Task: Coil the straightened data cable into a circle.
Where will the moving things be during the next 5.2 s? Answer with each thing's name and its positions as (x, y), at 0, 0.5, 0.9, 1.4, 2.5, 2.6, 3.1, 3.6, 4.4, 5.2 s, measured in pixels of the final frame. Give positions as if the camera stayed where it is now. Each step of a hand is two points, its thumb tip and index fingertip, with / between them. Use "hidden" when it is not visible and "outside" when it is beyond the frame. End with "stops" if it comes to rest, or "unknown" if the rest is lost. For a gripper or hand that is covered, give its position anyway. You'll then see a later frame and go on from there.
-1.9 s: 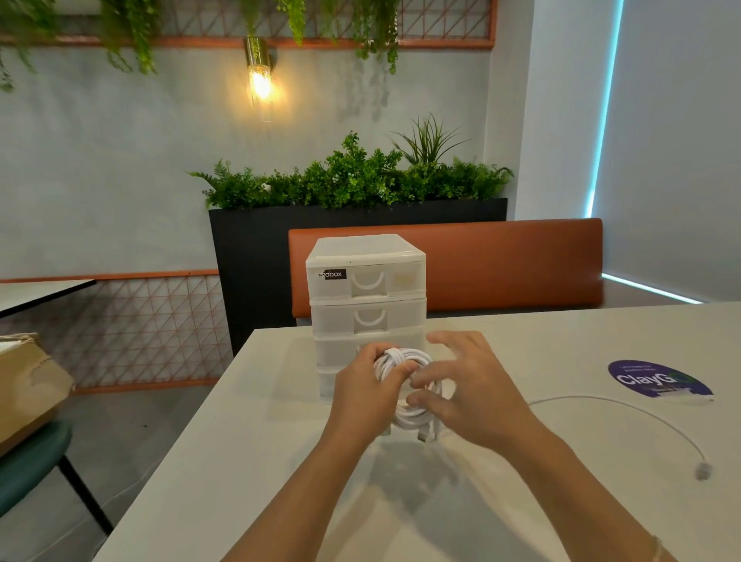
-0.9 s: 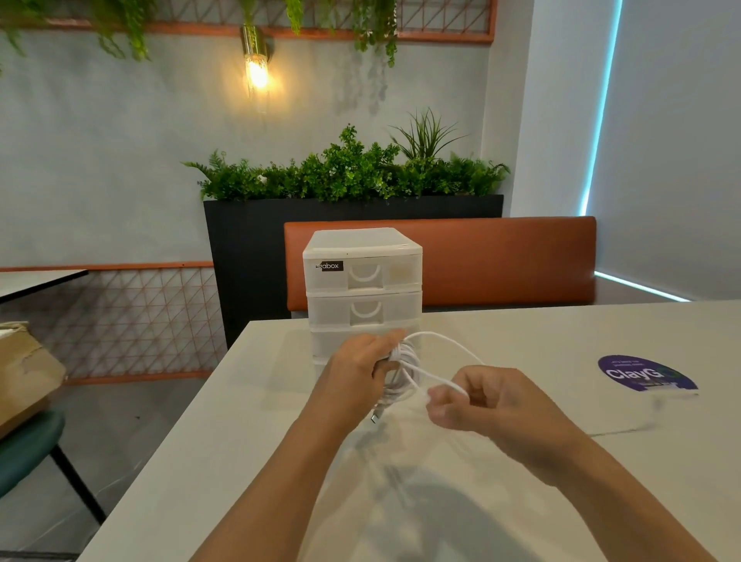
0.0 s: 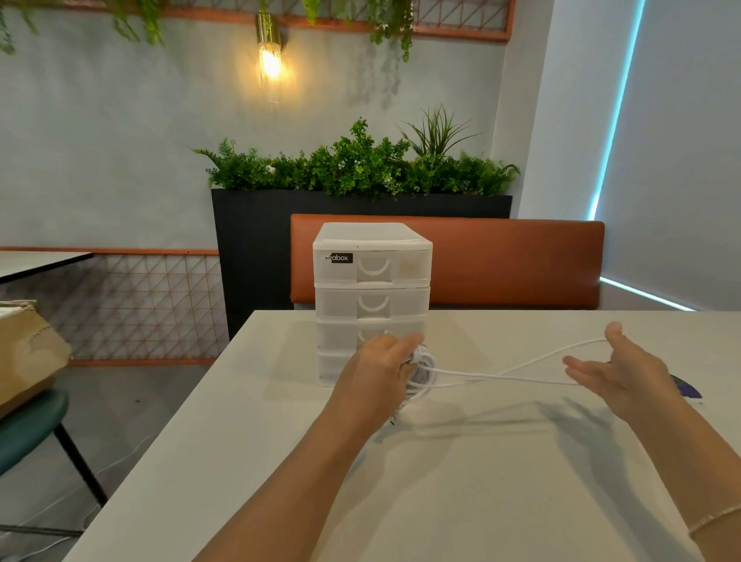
coiled white data cable bundle: (415, 373) (402, 372) (418, 391) (437, 392) (406, 375) (410, 374) (399, 371) (402, 372) (408, 362) (401, 374)
left hand: (407, 365)/(418, 340) (395, 347)/(399, 315) (413, 366)/(422, 337) (443, 376)/(435, 328) (411, 353)/(411, 347) (416, 354)/(412, 344) (393, 354)/(402, 325) (392, 357)/(405, 346) (390, 365)/(410, 337) (395, 356)/(405, 334)
right hand: (600, 326)/(593, 346) (481, 367)/(485, 368) (433, 352)/(438, 368) (426, 329)/(431, 336) (413, 364)/(408, 347) (416, 361)/(414, 354) (439, 389)/(461, 403) (487, 373)/(490, 387) (512, 345)/(578, 354) (521, 340)/(530, 347)

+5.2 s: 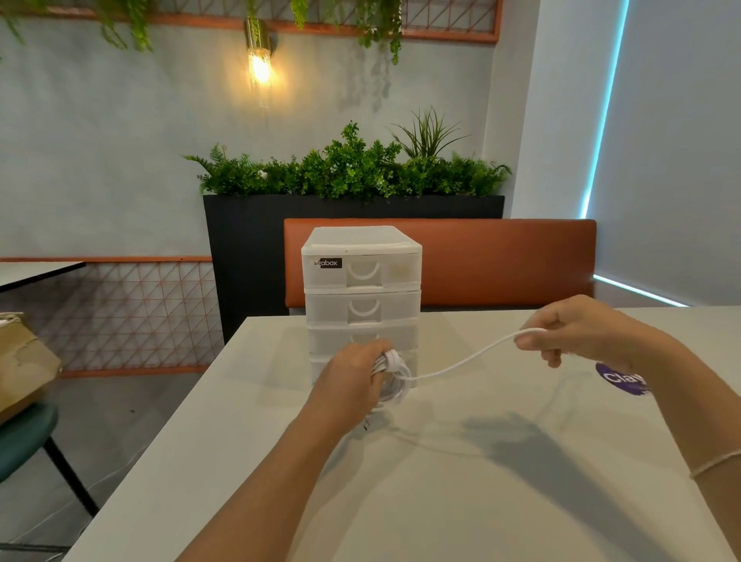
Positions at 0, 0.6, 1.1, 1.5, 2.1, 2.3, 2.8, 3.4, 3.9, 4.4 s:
coiled white data cable bundle: (393, 378) (433, 406) (429, 383) (407, 365) (407, 377) (415, 380) (423, 364) (400, 370) (416, 410) (440, 402)
left hand: (387, 360)/(396, 337) (442, 394)/(445, 362) (445, 373)/(433, 327) (415, 338)/(404, 320) (418, 369)/(407, 330) (419, 371)/(423, 326) (413, 365)/(442, 341) (389, 373)/(404, 349) (418, 391)/(426, 367) (449, 384)/(439, 350)
right hand: (512, 341)/(521, 348) (466, 230)/(468, 233) (432, 320)/(434, 327) (450, 320)/(451, 308) (415, 363)/(408, 363) (417, 372)/(419, 380) (449, 402)/(461, 405) (538, 421)/(535, 411) (507, 254)/(508, 250) (452, 304)/(468, 309)

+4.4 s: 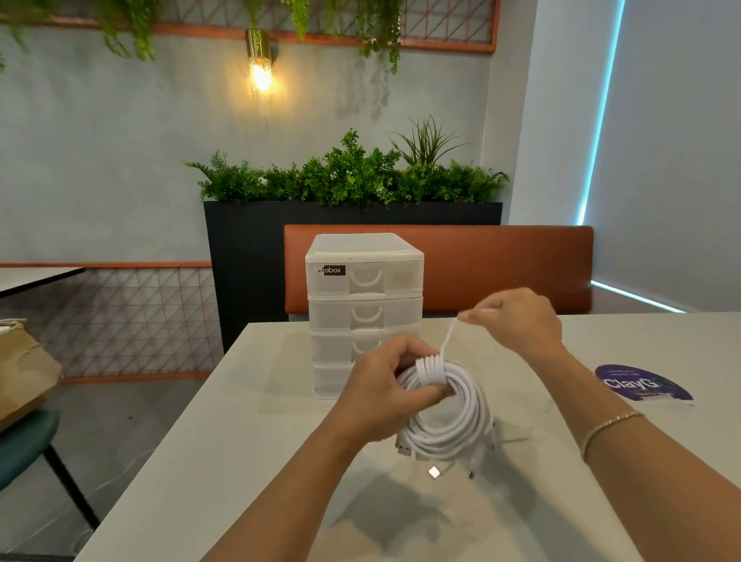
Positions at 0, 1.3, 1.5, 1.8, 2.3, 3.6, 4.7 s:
coiled white data cable bundle: (442, 408) (402, 375) (410, 379) (408, 385) (406, 401) (430, 405) (403, 387)
left hand: (452, 390)/(442, 357) (412, 366)/(404, 347) (417, 379)/(411, 346) (412, 373)/(408, 335) (404, 372)/(411, 338) (445, 389)/(435, 353) (404, 354)/(391, 342)
right hand: (453, 311)/(469, 316) (407, 399)/(413, 375) (413, 366)/(412, 366) (426, 400)/(441, 408) (447, 402)/(464, 406) (434, 322)/(442, 323) (409, 358)/(412, 348)

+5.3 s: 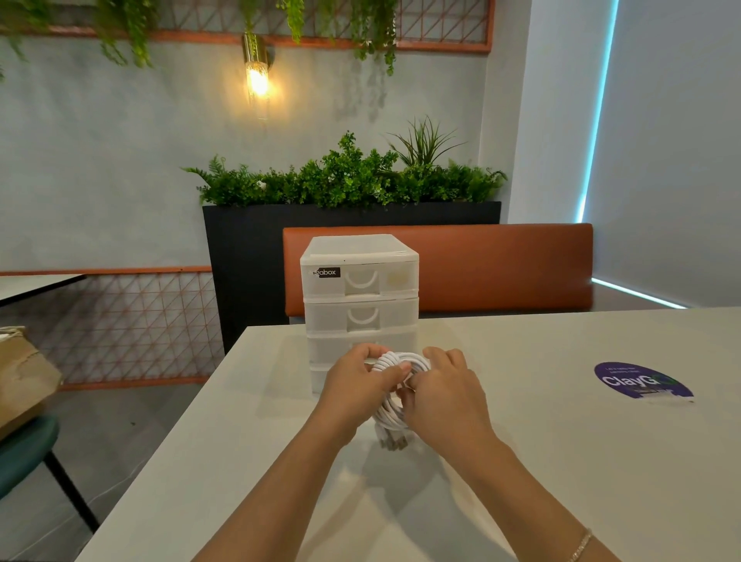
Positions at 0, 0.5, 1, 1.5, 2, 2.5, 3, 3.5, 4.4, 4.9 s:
coiled white data cable bundle: (398, 390) (401, 380) (411, 384) (389, 376) (443, 425) (440, 399) (394, 393) (398, 392) (382, 389) (403, 409)
left hand: (406, 358)/(393, 348) (406, 354)/(402, 329) (398, 372)/(411, 340) (381, 390)/(394, 356) (448, 405)/(466, 374) (437, 366)/(440, 335) (398, 376)/(385, 354) (408, 381)/(399, 356) (383, 371)/(382, 335) (415, 390)/(417, 366)
right hand: (402, 374)/(396, 361) (396, 389)/(396, 394) (427, 372)/(441, 389) (452, 392)/(454, 389) (466, 326)/(469, 329) (448, 380)/(447, 395) (396, 386)/(396, 373) (402, 379)/(400, 382) (425, 350)/(429, 383) (448, 335)/(445, 342)

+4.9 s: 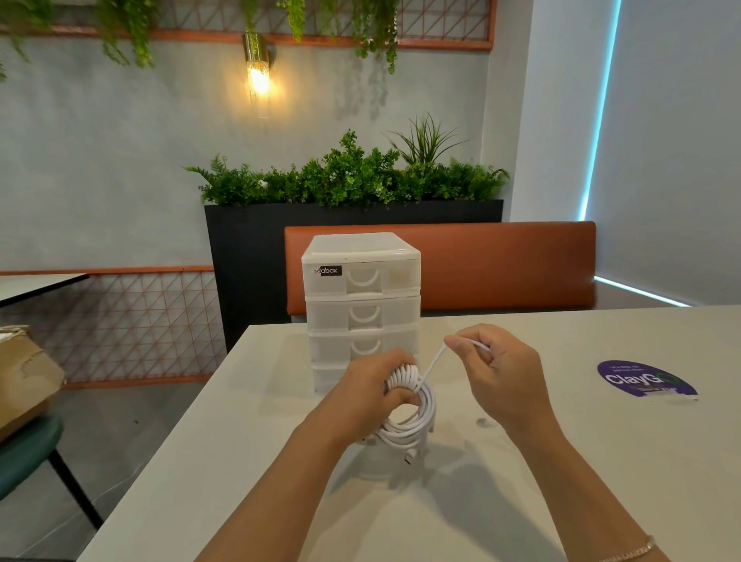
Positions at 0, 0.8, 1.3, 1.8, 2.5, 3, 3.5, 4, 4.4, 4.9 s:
coiled white data cable bundle: (405, 408) (432, 421) (451, 410) (439, 406) (404, 394) (413, 392) (405, 389) (418, 427) (435, 425) (432, 421)
left hand: (418, 389)/(419, 364) (452, 391)/(436, 371) (464, 394)/(458, 352) (441, 370)/(445, 342) (407, 377)/(411, 359) (413, 384)/(408, 350) (408, 370)/(419, 339) (437, 414)/(439, 382) (454, 406)/(448, 378) (451, 401)/(440, 367)
right hand: (450, 333)/(447, 341) (469, 323)/(466, 324) (445, 341)/(448, 351) (440, 376)/(441, 392) (407, 373)/(405, 364) (416, 376)/(425, 395) (448, 339)/(438, 369) (448, 337)/(447, 373) (457, 326)/(449, 365) (459, 324)/(445, 358)

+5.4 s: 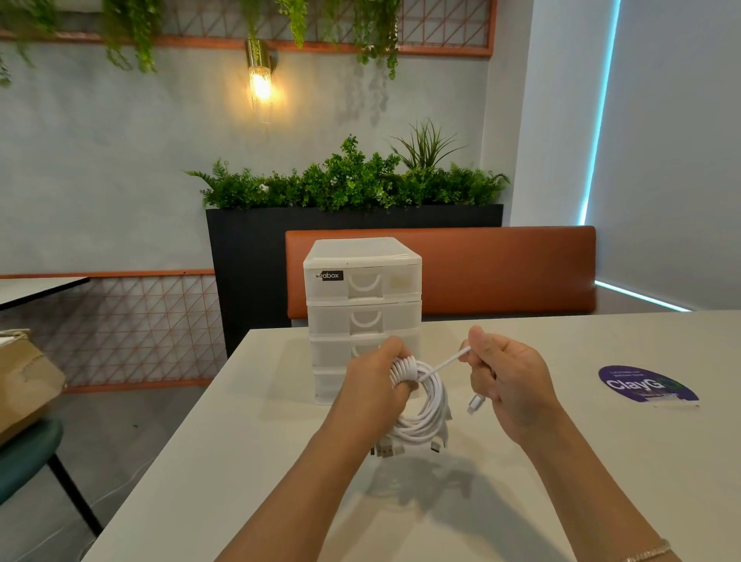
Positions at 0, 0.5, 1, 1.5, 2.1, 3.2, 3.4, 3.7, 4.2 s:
coiled white data cable bundle: (416, 402) (441, 427) (437, 417) (402, 400) (410, 396) (409, 414) (410, 416) (407, 417) (408, 409)
left hand: (421, 373)/(413, 357) (440, 394)/(452, 371) (446, 386)/(454, 355) (410, 373)/(395, 354) (419, 388)/(408, 358) (430, 383)/(431, 374) (431, 386)/(431, 373) (431, 385)/(429, 370) (429, 372)/(421, 357)
right hand: (464, 328)/(456, 360) (460, 330)/(456, 357) (436, 359)/(437, 384) (409, 384)/(402, 382) (410, 375)/(417, 379) (430, 363)/(432, 374) (428, 369)/(430, 383) (425, 374)/(424, 390) (436, 403)/(417, 390)

